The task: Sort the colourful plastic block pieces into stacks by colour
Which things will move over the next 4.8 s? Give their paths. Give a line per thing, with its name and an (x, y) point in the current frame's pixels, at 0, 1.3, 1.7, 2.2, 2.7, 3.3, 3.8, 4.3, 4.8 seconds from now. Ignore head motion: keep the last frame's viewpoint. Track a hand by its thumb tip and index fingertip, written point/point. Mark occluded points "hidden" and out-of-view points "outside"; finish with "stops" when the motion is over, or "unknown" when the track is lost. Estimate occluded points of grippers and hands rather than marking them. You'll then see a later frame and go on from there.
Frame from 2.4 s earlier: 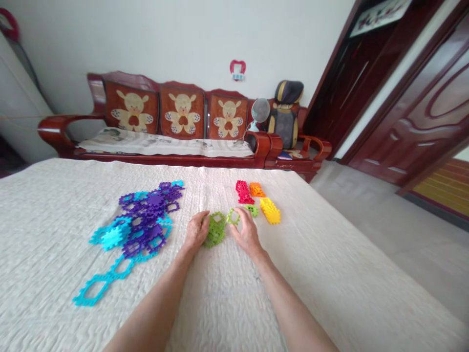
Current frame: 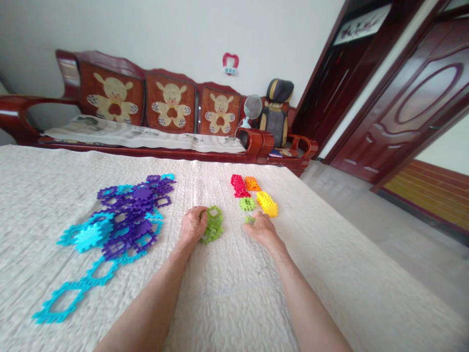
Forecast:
green square frame piece: (250, 220) (247, 206) (247, 206) (247, 206) hidden hidden hidden hidden hidden
green square frame piece: (214, 212) (217, 211) (225, 213) (226, 226) (247, 205) stops
green square frame piece: hidden hidden hidden hidden hidden hidden hidden (220, 229) (227, 220)
left hand: (203, 213)/(208, 210) (211, 215)/(214, 207) (213, 217)/(216, 207) (209, 214)/(214, 210) (208, 215)/(214, 211) (209, 215)/(214, 212) (199, 206)/(203, 202) (204, 208)/(207, 204) (204, 208)/(207, 205)
right hand: (247, 223)/(253, 215) (225, 218)/(222, 208) (229, 219)/(224, 214) (225, 231)/(221, 217) (244, 214)/(251, 200) (247, 212)/(257, 200) (219, 231)/(218, 226) (216, 230)/(218, 229) (233, 224)/(229, 220)

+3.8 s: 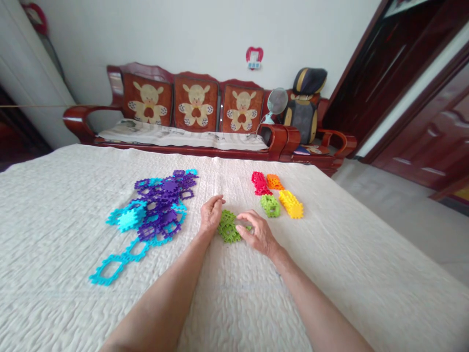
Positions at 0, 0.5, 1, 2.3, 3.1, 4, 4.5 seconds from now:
green square frame piece: hidden (240, 225) (247, 217) (269, 205) stops
green square lattice piece: hidden hidden hidden hidden (227, 233) (240, 226) (248, 213)
left hand: (220, 201)/(223, 197) (224, 203)/(228, 200) (225, 203)/(227, 200) (225, 204)/(228, 202) (216, 209)/(221, 204) (215, 213)/(223, 208) (216, 212)/(223, 209)
right hand: (239, 227)/(238, 221) (236, 225)/(238, 224) (254, 222)/(249, 217) (274, 220)/(272, 199) (238, 235)/(237, 220) (241, 232)/(241, 216) (255, 218)/(250, 213)

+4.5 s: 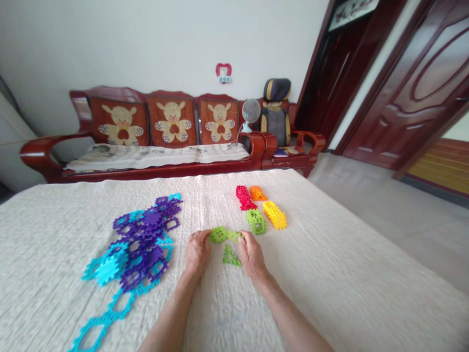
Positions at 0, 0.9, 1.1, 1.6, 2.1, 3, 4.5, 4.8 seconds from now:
green square lattice piece: (234, 236) (243, 253) (242, 249) (256, 223) (255, 223) (255, 223) (255, 223) hidden
green square window piece: (218, 235) (218, 235) (218, 235) (218, 235) (218, 235) (222, 235) (231, 240) (246, 234)
left hand: (204, 238)/(211, 233) (205, 237)/(211, 233) (205, 238)/(211, 233) (205, 238)/(211, 233) (205, 238)/(211, 233) (210, 245)/(217, 230) (226, 243)/(227, 246) (218, 237)/(221, 237)
right hand: (241, 239)/(236, 235) (246, 259)/(243, 252) (245, 253)/(240, 238) (259, 235)/(259, 216) (246, 240)/(242, 227) (229, 253)/(226, 235) (230, 248)/(229, 229) (242, 242)/(250, 224)

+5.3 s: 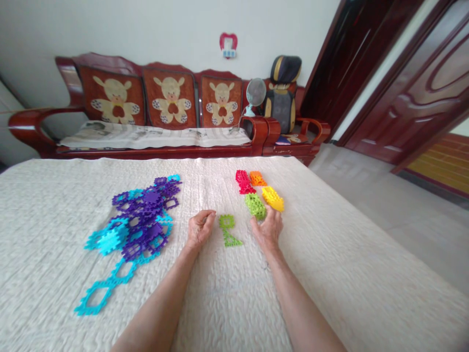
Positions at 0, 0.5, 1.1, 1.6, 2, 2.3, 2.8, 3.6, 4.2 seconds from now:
green square block piece: (227, 222) (226, 223) (228, 220) (236, 218) (256, 209) stops
green triangle piece: (231, 240) (231, 240) (231, 240) (231, 240) (231, 240) (231, 240) (229, 239) (235, 222) (257, 221)
left hand: (213, 214)/(215, 214) (215, 229)/(225, 217) (223, 220)/(225, 225) (223, 221)/(225, 218) (220, 219)/(222, 217) (218, 217)/(220, 215) (215, 214)/(217, 212) (223, 226)/(228, 224) (224, 226)/(227, 222)
right hand: (255, 216)/(265, 205) (236, 229)/(227, 220) (229, 227)/(231, 210) (233, 225)/(241, 205) (255, 220)/(265, 203) (246, 224)/(246, 210) (226, 247)/(224, 233) (242, 223)/(236, 216) (263, 223)/(256, 219)

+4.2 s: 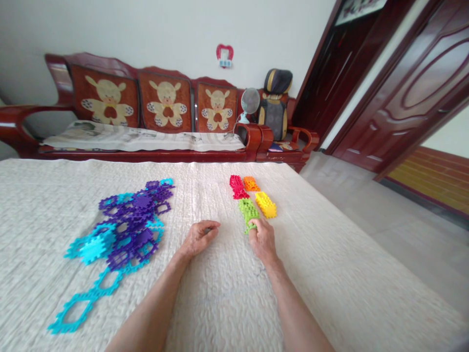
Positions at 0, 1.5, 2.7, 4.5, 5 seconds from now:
pile of purple and turquoise pieces: (127, 229) (127, 229) (139, 228) (136, 229) (144, 224)
left hand: (217, 231)/(220, 227) (191, 215)/(195, 209) (119, 229)/(105, 223) (126, 241)/(125, 242) unknown
right hand: (255, 229)/(249, 224) (204, 213)/(202, 210) (203, 212)/(200, 211) (211, 233)/(207, 229) (211, 233)/(206, 231)

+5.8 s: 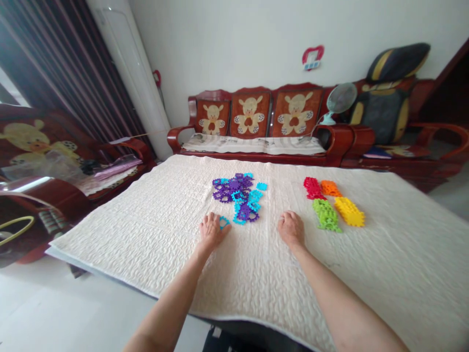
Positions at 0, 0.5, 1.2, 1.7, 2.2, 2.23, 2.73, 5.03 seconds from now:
turquoise square frame piece: (223, 224) (225, 208) (265, 201) (265, 201) (265, 201) (265, 201) hidden hidden
left hand: (229, 226)/(221, 219) (231, 208)/(220, 204) unknown

